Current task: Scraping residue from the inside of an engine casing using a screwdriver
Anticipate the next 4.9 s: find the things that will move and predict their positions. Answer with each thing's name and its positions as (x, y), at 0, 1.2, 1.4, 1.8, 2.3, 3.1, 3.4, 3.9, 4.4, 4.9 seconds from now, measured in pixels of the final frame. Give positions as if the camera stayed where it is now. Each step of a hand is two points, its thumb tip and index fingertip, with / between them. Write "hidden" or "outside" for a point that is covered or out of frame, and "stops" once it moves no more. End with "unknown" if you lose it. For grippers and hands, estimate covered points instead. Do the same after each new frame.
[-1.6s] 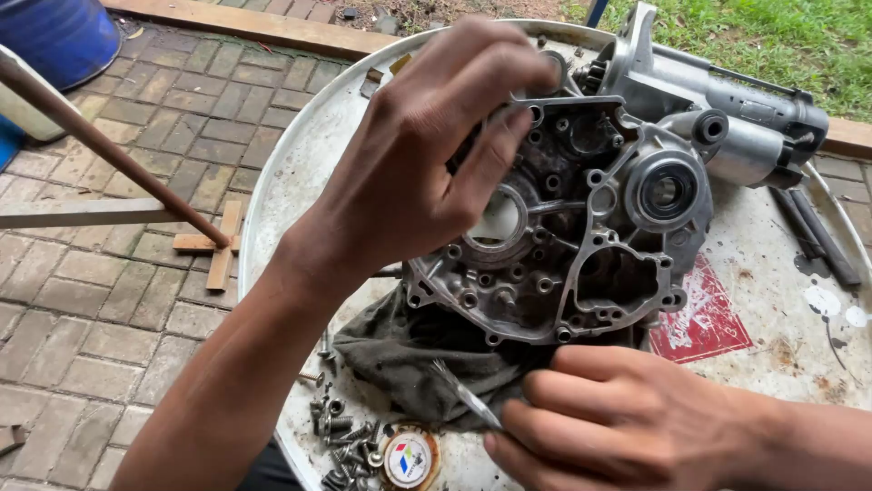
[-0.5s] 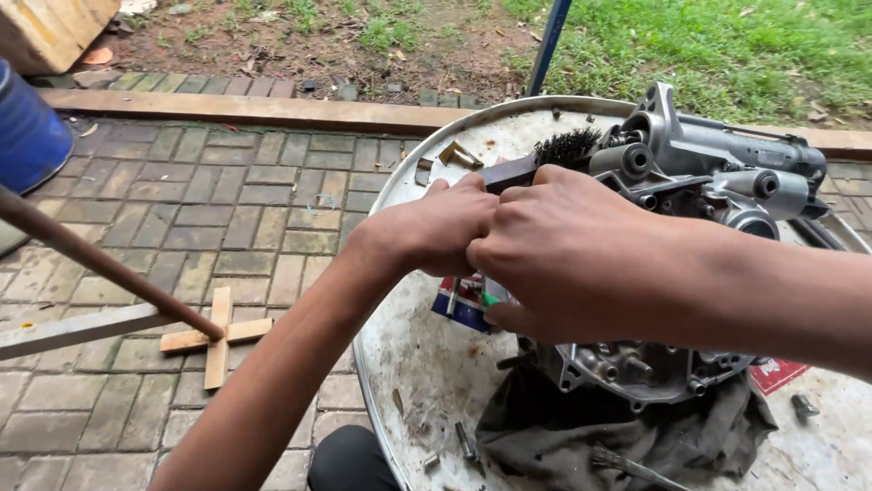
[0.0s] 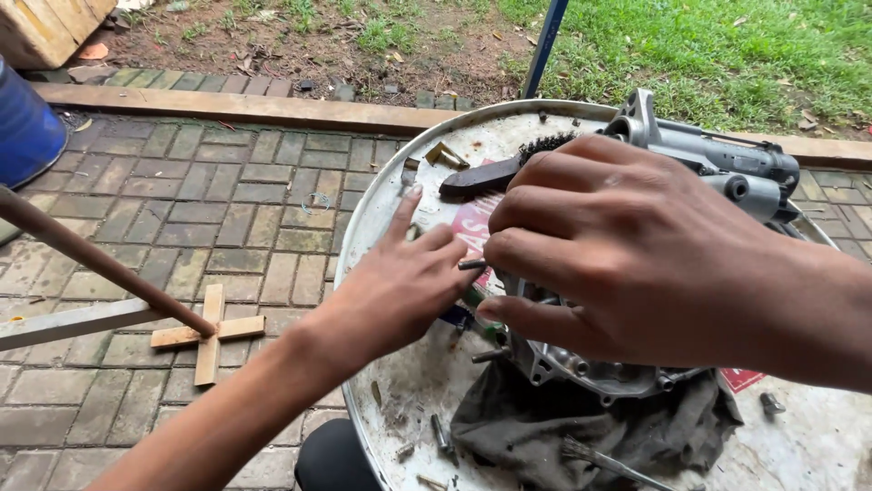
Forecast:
clear and green utility knife: (477, 306) (866, 260) (861, 266) (845, 275) outside (865, 299) outside outside outside (857, 283)
aluminium engine casing half: (613, 293) (723, 302) stops
left hand: (424, 294)/(482, 266) (838, 261)/(760, 265) (816, 265)/(761, 261) (799, 298)/(800, 253) (799, 279)/(808, 261) (778, 298)/(788, 283) (787, 312)/(809, 290) (807, 302)/(819, 284) (812, 281)/(808, 272) (793, 272)/(791, 269)
right hand: (466, 314)/(504, 265) (809, 279)/(790, 219) (831, 283)/(778, 231) (803, 285)/(794, 251) (821, 304)/(835, 248) (801, 312)/(790, 279) (816, 326)/(790, 287) (819, 319)/(802, 279) (805, 299)/(800, 258) (793, 297)/(786, 249)

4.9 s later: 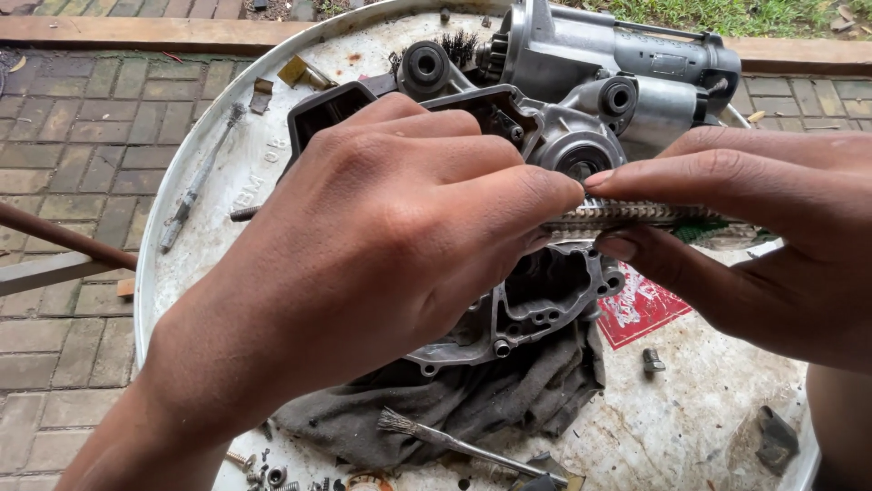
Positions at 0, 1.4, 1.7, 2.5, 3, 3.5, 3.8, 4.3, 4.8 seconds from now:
clear and green utility knife: (654, 221) (658, 232) (680, 206) (714, 154) (727, 154) (768, 161) (752, 213) (730, 231) (703, 278)
aluminium engine casing half: (497, 252) (497, 252) (497, 252) (497, 252) (497, 252) (497, 252) (497, 252) (472, 220) (465, 216)
left hand: (556, 209)/(555, 204) (517, 209)/(496, 210) (514, 213)/(506, 201) (502, 220)/(521, 178) (488, 226)/(521, 160) (550, 218)/(612, 145) (528, 230)/(566, 195) (467, 280)/(493, 216) (464, 280)/(460, 247)
right hand: (599, 241)/(594, 175) (674, 270)/(630, 179) (686, 247)/(669, 156) (747, 201)/(787, 121) (743, 195)/(782, 109) (751, 196)/(727, 111) (659, 221)/(633, 198) (668, 240)/(651, 218) (638, 263)/(629, 249)

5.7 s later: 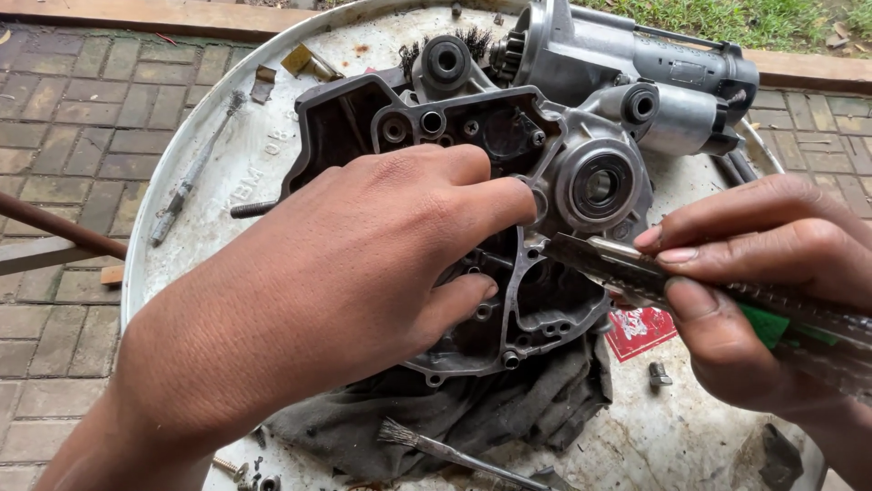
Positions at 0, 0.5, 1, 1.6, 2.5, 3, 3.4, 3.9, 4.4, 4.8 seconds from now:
clear and green utility knife: (736, 308) (731, 328) (737, 277) (742, 328) (761, 358) (757, 325) (742, 314) (727, 315) (740, 311) (736, 306)
left hand: (473, 284)/(476, 255) (472, 286)/(489, 255) (467, 283)/(478, 259) (476, 287)/(475, 259) (487, 306)/(494, 250) (482, 308)/(481, 271) (477, 308)/(476, 275) (468, 305)/(470, 281) stops
right hand: (679, 278)/(681, 271) (656, 289)/(662, 281) (689, 252)/(688, 247) (671, 279)/(678, 279) (644, 287)/(659, 290) (660, 290)/(674, 278) (653, 301)/(658, 269) (636, 324)/(633, 279) (677, 331)/(653, 274) (657, 323)/(640, 275)

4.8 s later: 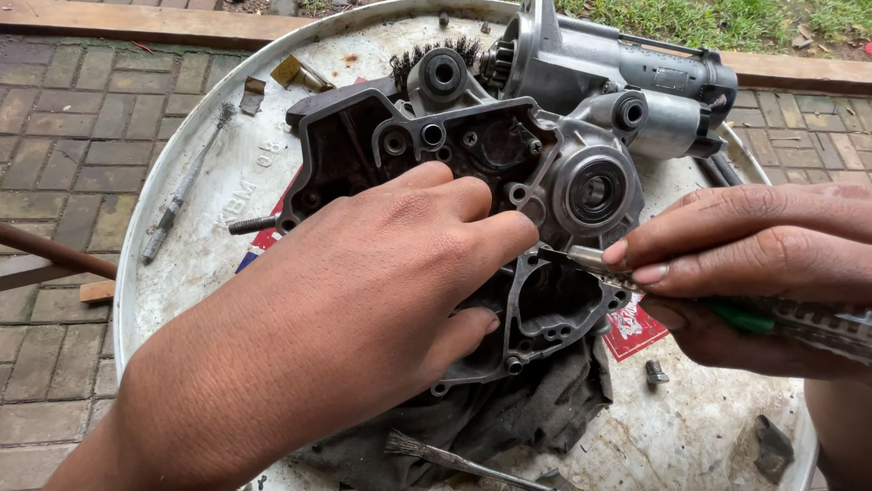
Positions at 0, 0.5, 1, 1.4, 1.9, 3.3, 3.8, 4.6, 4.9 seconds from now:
clear and green utility knife: (736, 310) (729, 276) (734, 265) (737, 274) (751, 288) (721, 363) (618, 364) (665, 375) (662, 383)
left hand: (473, 319)/(475, 293) (473, 318)/(476, 294) (476, 319)/(477, 293) (477, 319)/(476, 295) (488, 318)/(480, 292) (501, 290)/(486, 296) (508, 296)/(495, 299) (513, 294)/(491, 304) (519, 302)/(492, 305)
right hand: (660, 327)/(641, 281) (632, 274)/(647, 259) (660, 243)/(661, 244) (668, 247)/(680, 253) (692, 259)/(704, 259) (640, 367)/(651, 302) (583, 377)/(605, 365) (605, 369)/(612, 309) (600, 361)/(607, 328)

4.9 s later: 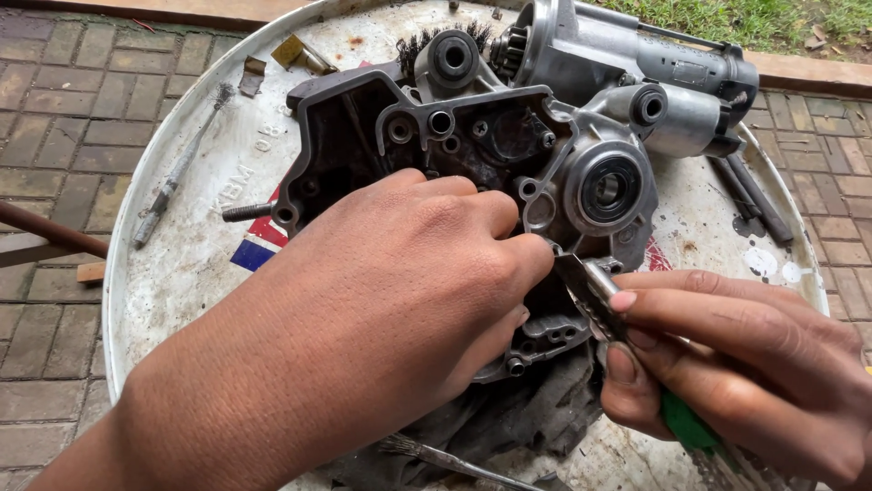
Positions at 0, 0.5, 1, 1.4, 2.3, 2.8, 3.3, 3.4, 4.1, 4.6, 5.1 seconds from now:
clear and green utility knife: (674, 396) (686, 392) (735, 356) (746, 359) (726, 359) (729, 363) (763, 340) (775, 327) (797, 312) (806, 332) (795, 321)
left hand: (526, 304)/(497, 306) (526, 319)/(499, 306) (528, 322)/(496, 311) (524, 316)/(496, 312) (521, 304)/(487, 316) (522, 310)/(492, 314) (562, 326)/(532, 285) (581, 328)/(571, 277) (586, 325)/(626, 278) (574, 303)/(606, 254) (492, 304)/(520, 251)
right hand: (608, 369)/(617, 335) (616, 372)/(620, 330) (642, 311)/(656, 311) (657, 318)/(677, 303) (623, 307)/(638, 293) (611, 306)/(632, 297) (665, 314)/(686, 291) (692, 320)/(705, 286) (837, 348)/(805, 282) (851, 378)/(800, 301) (870, 342)/(835, 283)

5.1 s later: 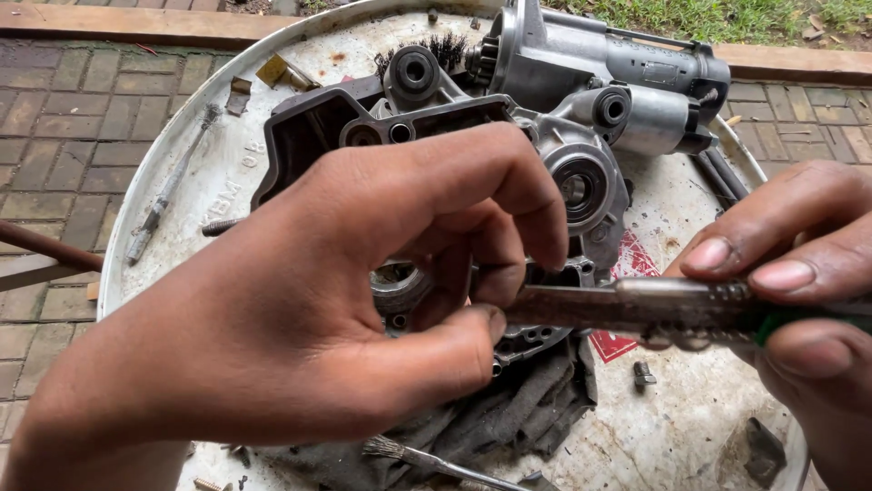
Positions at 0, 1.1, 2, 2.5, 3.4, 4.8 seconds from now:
clear and green utility knife: (729, 310) (711, 364) (718, 313) (732, 335) (723, 343) (680, 389)
left hand: (451, 305)/(473, 253) (479, 289)/(469, 299) (477, 290)/(472, 299) (482, 284)/(468, 300) (481, 284)/(462, 301) (482, 286)/(461, 304)
right hand: (807, 328)/(777, 272) (649, 359)/(683, 323) (669, 300)/(695, 285) (669, 312)/(695, 294) (658, 324)/(693, 309) (627, 369)/(659, 358)

